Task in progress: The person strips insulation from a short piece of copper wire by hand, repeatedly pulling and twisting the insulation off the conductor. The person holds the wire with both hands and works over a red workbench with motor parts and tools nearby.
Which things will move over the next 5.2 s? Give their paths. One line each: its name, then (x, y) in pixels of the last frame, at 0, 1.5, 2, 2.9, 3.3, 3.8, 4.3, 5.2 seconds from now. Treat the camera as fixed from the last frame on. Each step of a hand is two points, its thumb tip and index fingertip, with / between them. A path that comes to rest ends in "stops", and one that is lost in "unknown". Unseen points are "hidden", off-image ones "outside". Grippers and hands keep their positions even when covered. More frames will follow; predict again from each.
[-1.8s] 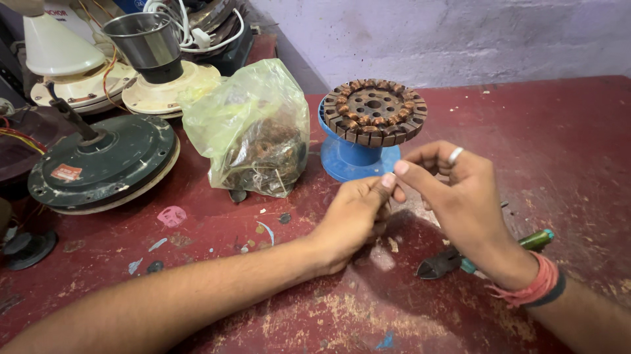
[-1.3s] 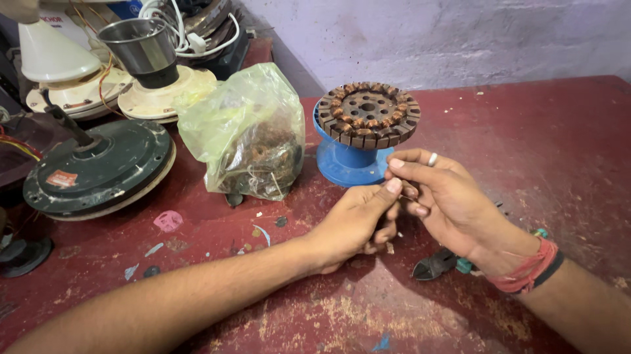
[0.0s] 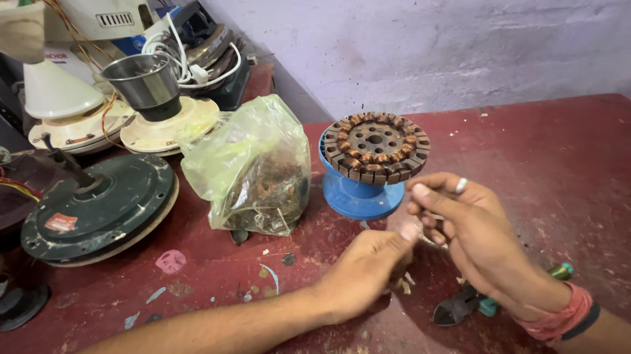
left hand: (410, 225)/(391, 270) (419, 233)/(399, 268) (381, 201)/(401, 226) (409, 228)/(401, 260) (409, 228)/(409, 258) (380, 204)/(394, 225) (410, 228)/(419, 249) (375, 195)/(393, 224)
right hand: (423, 192)/(411, 187) (413, 204)/(405, 195) (382, 261)/(378, 250) (425, 192)/(421, 190) (425, 197)/(423, 193) (387, 245)/(386, 236) (409, 204)/(405, 203) (389, 239)/(383, 224)

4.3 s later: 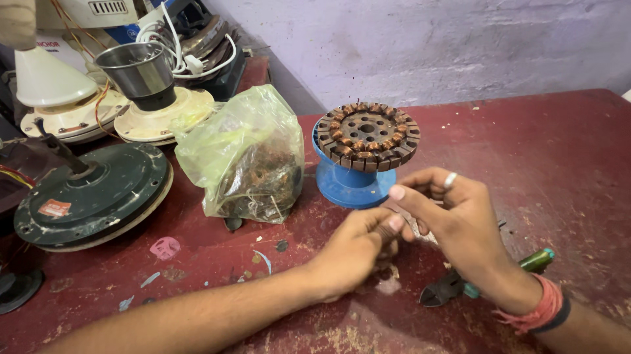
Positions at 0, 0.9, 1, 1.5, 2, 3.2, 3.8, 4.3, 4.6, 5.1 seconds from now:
small bundle of dark copper wire: (365, 236) (367, 233) (365, 227) (373, 226) (381, 225) hidden (356, 244) (365, 282) (362, 286) (360, 230)
left hand: (401, 218)/(410, 238) (367, 186)/(384, 213) (356, 180)/(385, 211) (359, 189)/(373, 208) (379, 212)/(381, 224) (402, 225)/(393, 246) (357, 209)/(381, 217) (370, 254)/(380, 263) (368, 254)/(383, 257) (361, 206)/(374, 210)
right hand: (400, 194)/(396, 194) (380, 228)/(374, 213) (377, 235)/(369, 222) (405, 212)/(389, 205) (388, 201)/(378, 194) (420, 177)/(408, 173) (369, 251)/(367, 239) (360, 301)/(367, 282) (358, 314)/(366, 297) (387, 205)/(392, 207)

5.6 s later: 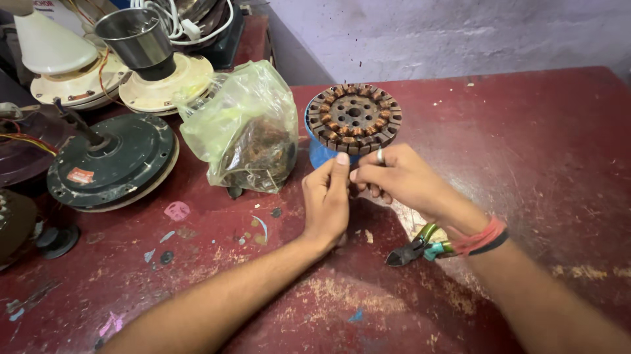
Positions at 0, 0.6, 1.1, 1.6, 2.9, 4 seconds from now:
small bundle of dark copper wire: (352, 187) (369, 208) (371, 210) (355, 213) hidden hidden
left hand: (342, 157)/(355, 182) (367, 190)/(382, 192) (373, 201)/(389, 196) (354, 177)/(355, 206) (377, 201)/(381, 219) (382, 190)/(392, 202)
right hand: (356, 173)/(359, 188) (366, 165)/(363, 170) (368, 170)/(371, 169) (376, 176)/(371, 183) (397, 165)/(385, 164) (386, 161)/(384, 156)

